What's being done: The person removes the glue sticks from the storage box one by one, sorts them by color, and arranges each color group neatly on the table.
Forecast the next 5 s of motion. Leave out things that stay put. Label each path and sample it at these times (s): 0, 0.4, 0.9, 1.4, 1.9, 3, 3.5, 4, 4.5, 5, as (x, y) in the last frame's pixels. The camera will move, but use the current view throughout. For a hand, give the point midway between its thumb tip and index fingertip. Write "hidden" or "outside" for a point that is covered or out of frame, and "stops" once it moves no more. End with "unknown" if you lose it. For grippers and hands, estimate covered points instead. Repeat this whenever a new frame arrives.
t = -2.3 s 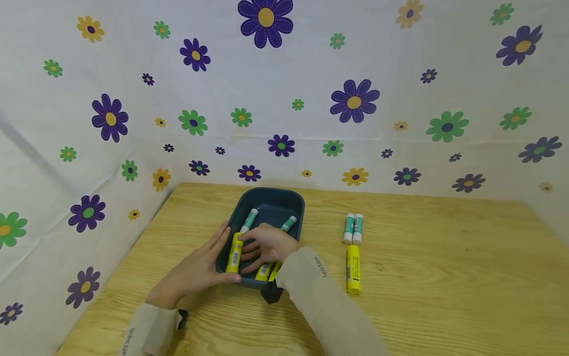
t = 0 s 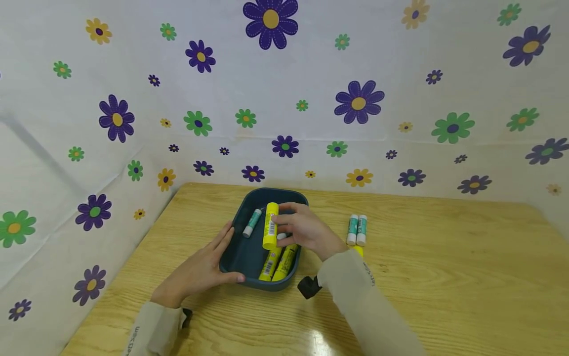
yellow glue stick: (270, 225) (289, 227) (328, 231) (357, 241) (377, 252) (376, 272) (373, 274) stops
right hand: (276, 211) (295, 211) (331, 215) (360, 223) (377, 235) (374, 253) (370, 254) (370, 254) (379, 247) (372, 252)

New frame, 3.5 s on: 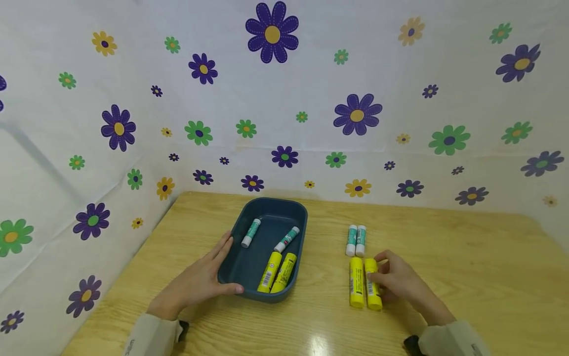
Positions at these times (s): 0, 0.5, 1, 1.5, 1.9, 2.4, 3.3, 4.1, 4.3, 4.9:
right hand: (369, 264) (369, 263) (379, 257) (372, 262) (368, 261) (369, 260) (374, 226) (306, 205) (290, 204) (272, 205)

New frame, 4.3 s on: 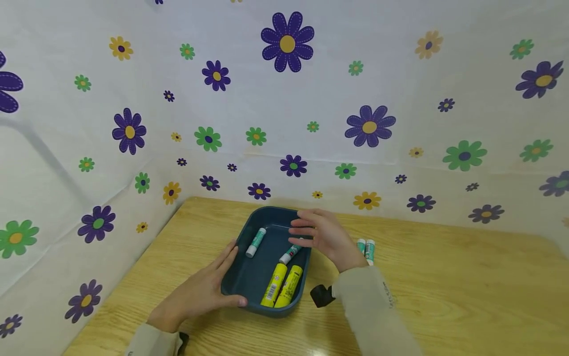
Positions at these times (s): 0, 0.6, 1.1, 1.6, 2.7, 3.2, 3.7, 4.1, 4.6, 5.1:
teal and white glue stick: (255, 242) (255, 242) (255, 242) (253, 240) (244, 246) (258, 228) (284, 212) (316, 213) (350, 229) (383, 237)
right hand: (299, 213) (279, 214) (273, 222) (267, 223) (248, 236) (264, 216) (289, 199) (319, 198) (351, 215) (383, 224)

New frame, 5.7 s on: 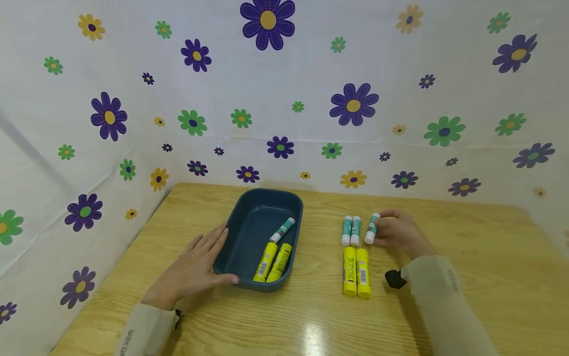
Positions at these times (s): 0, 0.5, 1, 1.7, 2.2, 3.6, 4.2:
teal and white glue stick: (283, 230) (283, 230) (283, 230) (283, 230) (283, 230) (245, 225) (240, 223)
right hand: (373, 216) (369, 220) (370, 217) (318, 178) (291, 185) (261, 207) (249, 208)

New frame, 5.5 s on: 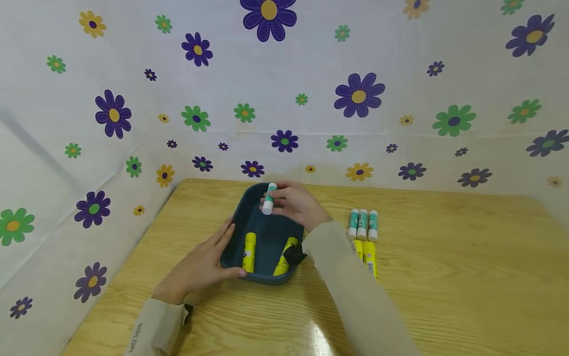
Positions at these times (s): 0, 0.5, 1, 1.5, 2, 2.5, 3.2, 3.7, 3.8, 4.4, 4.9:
teal and white glue stick: (269, 199) (294, 193) (333, 193) (371, 196) (392, 202) (401, 215) (390, 228) (382, 229) stops
right hand: (271, 188) (294, 180) (332, 178) (369, 181) (390, 187) (400, 202) (388, 216) stops

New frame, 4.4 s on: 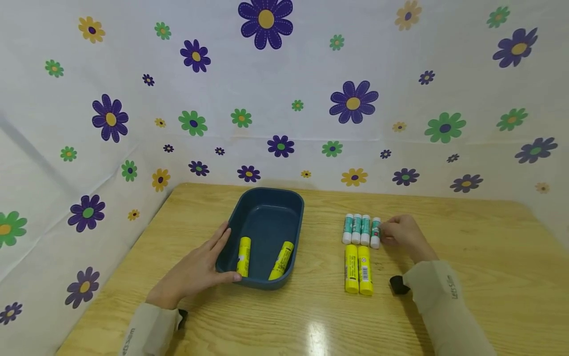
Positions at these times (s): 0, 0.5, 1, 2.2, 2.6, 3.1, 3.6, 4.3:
right hand: (379, 227) (380, 224) (379, 223) (324, 173) (295, 182) (274, 192) (262, 207) (247, 228)

